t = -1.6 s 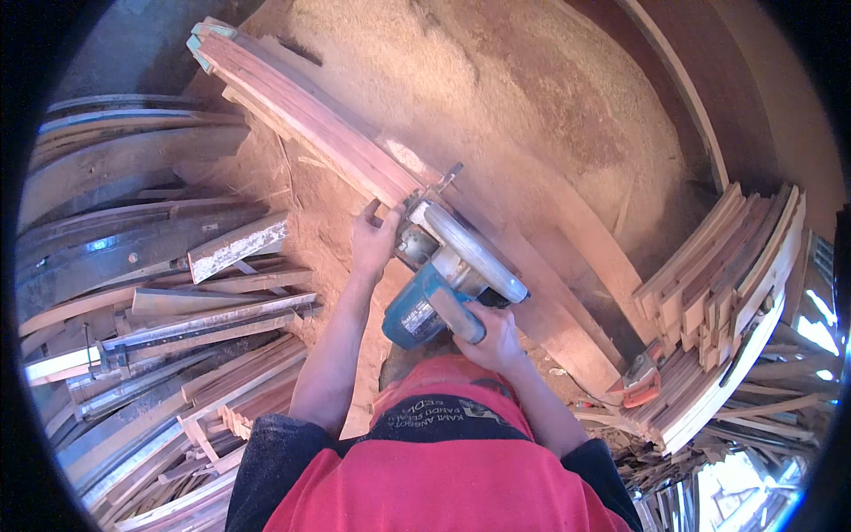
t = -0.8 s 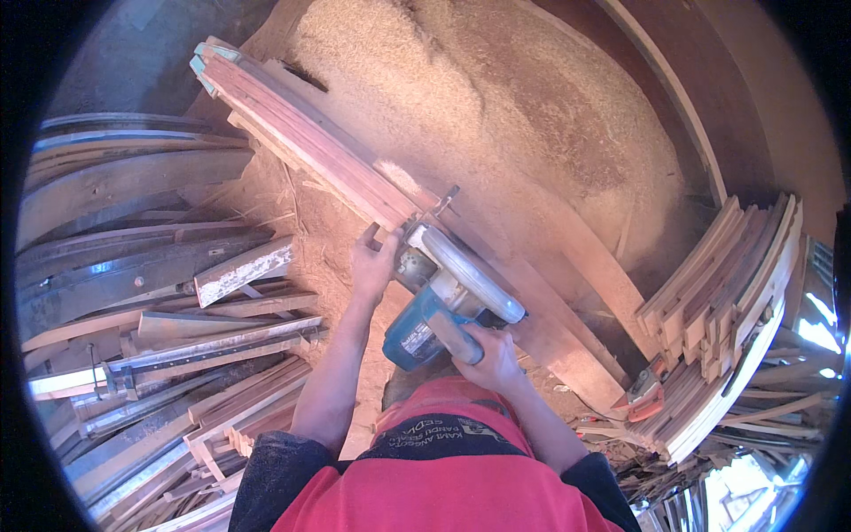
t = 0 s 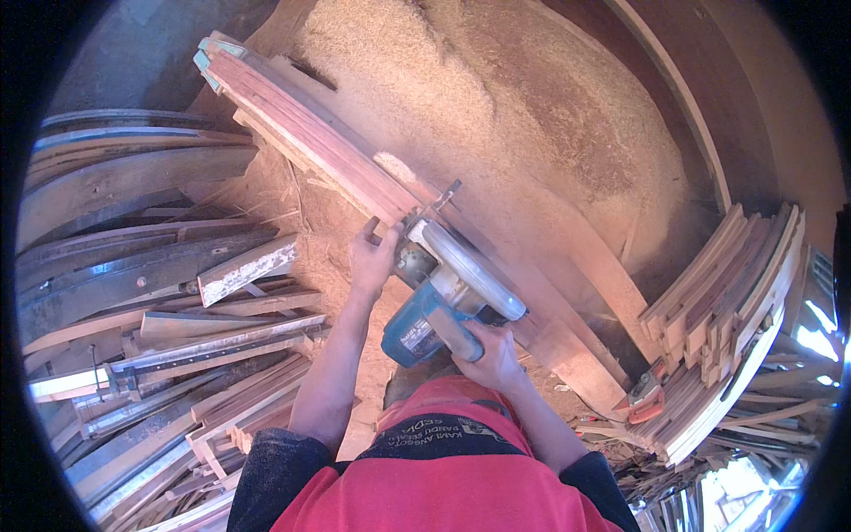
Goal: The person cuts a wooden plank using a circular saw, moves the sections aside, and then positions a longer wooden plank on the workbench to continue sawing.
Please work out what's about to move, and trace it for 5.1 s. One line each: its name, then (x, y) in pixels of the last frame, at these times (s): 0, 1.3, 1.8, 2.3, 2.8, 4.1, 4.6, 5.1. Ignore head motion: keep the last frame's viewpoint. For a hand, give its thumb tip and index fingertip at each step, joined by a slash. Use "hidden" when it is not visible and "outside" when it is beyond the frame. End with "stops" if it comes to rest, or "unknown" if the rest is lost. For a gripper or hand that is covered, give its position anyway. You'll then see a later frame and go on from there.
blue and silver circular saw: (445, 289) (426, 272) (419, 266) (411, 258) (404, 254) (384, 236) (376, 228) (366, 220)
left hand: (399, 226)/(375, 222) (380, 209)/(358, 206) (374, 203)/(352, 202) (367, 195)/(349, 197) (359, 193)/(341, 193) (342, 178)/(326, 180) (333, 171)/(316, 174) (326, 165)/(312, 170)
right hand: (458, 352)/(458, 325) (437, 337)/(438, 309) (429, 333)/(431, 303) (421, 323)/(424, 293) (413, 321)/(415, 295) (392, 308)/(395, 275) (382, 301)/(385, 269) (371, 293)/(374, 259)

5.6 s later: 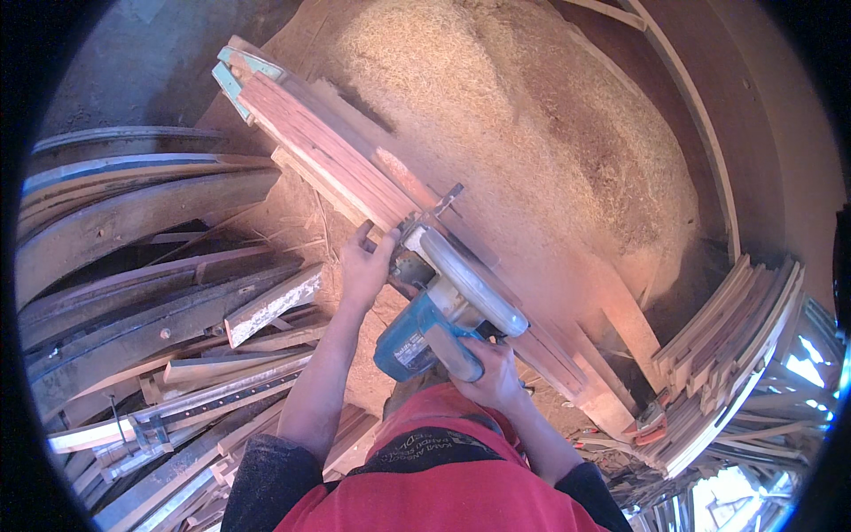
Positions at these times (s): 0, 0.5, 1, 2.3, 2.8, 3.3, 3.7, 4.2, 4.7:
blue and silver circular saw: (443, 297) (436, 290) (429, 285) (408, 267) (400, 262) (393, 257) (386, 250) (377, 243) (366, 234)
left hand: (396, 232)/(369, 226) (388, 225)/(362, 220) (382, 221)/(356, 216) (362, 201)/(338, 200) (353, 198)/(332, 198) (348, 191)/(328, 191) (342, 186)/(323, 187) (334, 177)/(316, 181) (326, 172)/(310, 174)
right hand: (454, 370)/(458, 340) (447, 365)/(450, 334) (440, 362)/(445, 330) (416, 348)/(420, 315) (406, 342)/(412, 307) (402, 337)/(405, 304) (394, 331)/(398, 297) (385, 322)/(389, 287) (376, 313)/(378, 279)

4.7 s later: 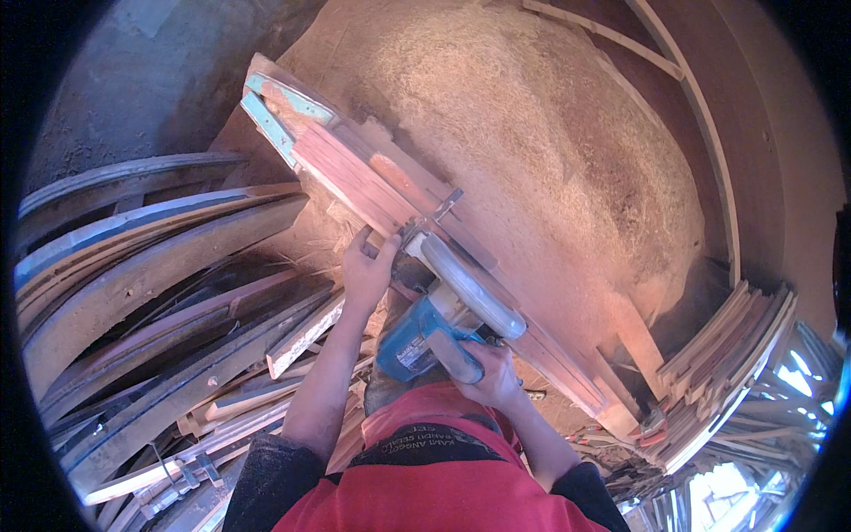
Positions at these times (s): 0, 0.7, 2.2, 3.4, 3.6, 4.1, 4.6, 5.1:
blue and silver circular saw: (441, 302) (432, 291) (411, 273) (393, 256) (392, 253) (384, 250) (376, 246) (369, 241)
left hand: (395, 237)/(370, 230) (385, 226)/(363, 219) (362, 209)/(342, 204) (347, 195)/(330, 193) (345, 193)/(331, 188) (338, 190)/(325, 184) (329, 184)/(311, 181) (322, 178)/(308, 175)
right hand: (455, 372)/(457, 344) (443, 363)/(447, 334) (418, 346)/(421, 317) (399, 332)/(403, 303) (397, 331)/(402, 300) (389, 331)/(393, 297) (380, 325)/(383, 291) (373, 321)/(375, 286)

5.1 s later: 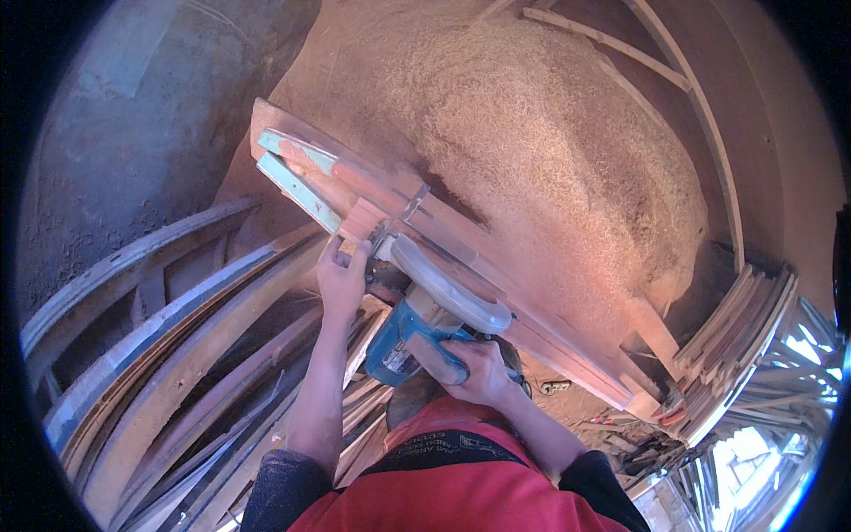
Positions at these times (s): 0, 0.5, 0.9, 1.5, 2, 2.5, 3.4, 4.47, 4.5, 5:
blue and silver circular saw: (425, 302) (418, 298) (412, 295) (401, 289) (393, 288) (385, 286) (370, 278) (279, 217) (267, 202) (416, 331)
left hand: (365, 242)/(344, 234) (356, 238)/(336, 230) (351, 234)/(332, 226) (342, 230)/(325, 223) (329, 223)/(317, 216) (315, 218)/(307, 211) (301, 212)/(297, 205) (215, 160)/(224, 163) (206, 154)/(214, 159) (186, 279)/(203, 267)
right hand: (441, 375)/(440, 346) (433, 372)/(432, 342) (426, 367)/(425, 338) (415, 368)/(413, 334) (403, 363)/(402, 326) (391, 363)/(385, 323) (376, 356)/(370, 317) (267, 269)/(268, 244) (258, 257)/(259, 235) (396, 413)/(403, 388)

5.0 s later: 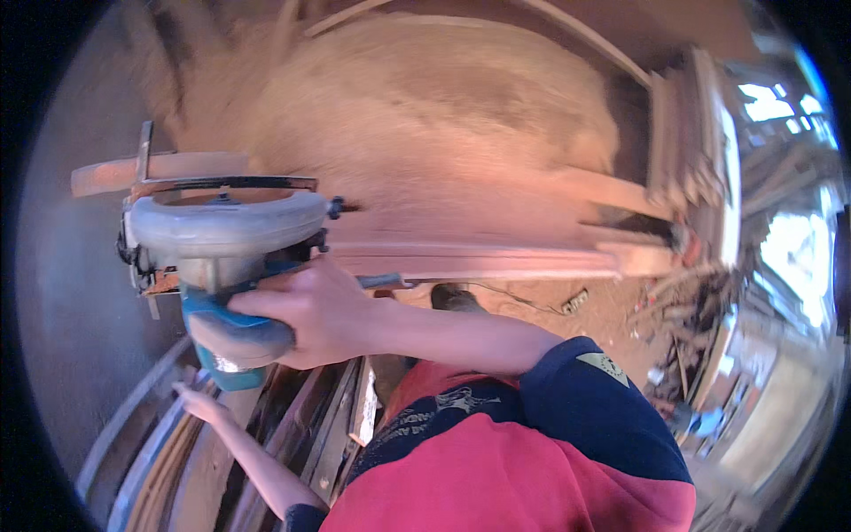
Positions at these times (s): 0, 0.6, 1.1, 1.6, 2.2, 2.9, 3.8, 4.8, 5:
blue and silver circular saw: (229, 266) (666, 352) (587, 410) (570, 407) (570, 396) (558, 384) (561, 391) (570, 378) (570, 374)
thick reddish wooden plank: (412, 261) (412, 261) (429, 238) (453, 271) (453, 277) (423, 289) (548, 260) (529, 269) (529, 257)
left hand: (176, 381)/(187, 370) (396, 287)/(380, 283) (386, 221)/(387, 237) (410, 277)/(403, 270) (408, 296)/(402, 282) (477, 338)/(428, 296) (553, 275)/(549, 243) (519, 306)/(536, 255) (530, 284)/(538, 241)
right hand: (269, 344)/(240, 307) (653, 383)/(663, 372) (590, 416)/(599, 408) (574, 402)/(574, 398) (566, 400)/(571, 398) (555, 384)/(555, 385) (560, 387)/(559, 389) (567, 377)/(566, 381) (567, 373)/(566, 375)

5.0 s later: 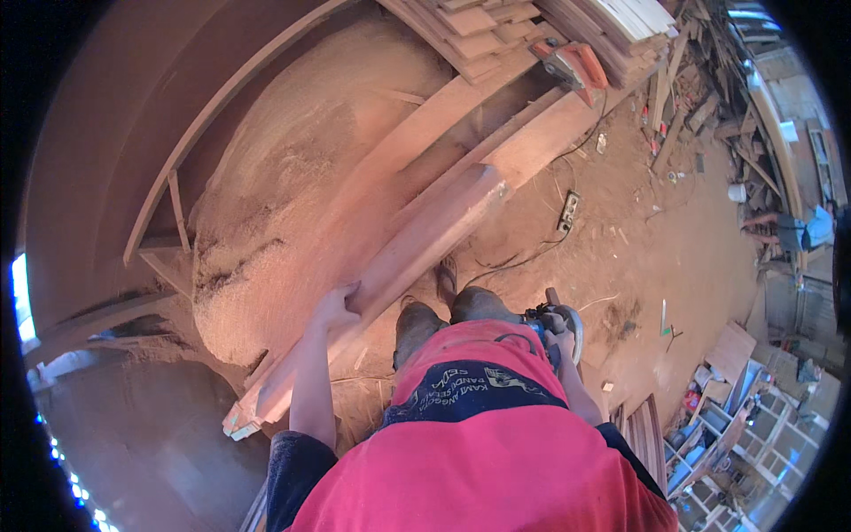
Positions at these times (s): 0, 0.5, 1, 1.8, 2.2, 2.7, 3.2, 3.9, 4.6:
blue and silver circular saw: (556, 327) (544, 330) (540, 338) (620, 287) (650, 225) (490, 197) (480, 218) (473, 217) (471, 218)
thick reddish wooden plank: (376, 282) (360, 294) (326, 332) (347, 305) (339, 315) (335, 324) stops
left hand: (365, 324)/(355, 276) (363, 314)/(343, 287) (324, 359)/(307, 333) (397, 209)/(396, 202) (365, 224)/(372, 212) (417, 274)/(430, 270) (420, 252)/(425, 269) stops
right hand: (546, 333)/(556, 329) (529, 338)/(542, 331) (529, 340)/(540, 336) (628, 293)/(636, 272) (663, 249)/(664, 228) (540, 221)/(521, 198) (530, 217)/(500, 208) (526, 213)/(498, 208) (524, 212)/(502, 208)

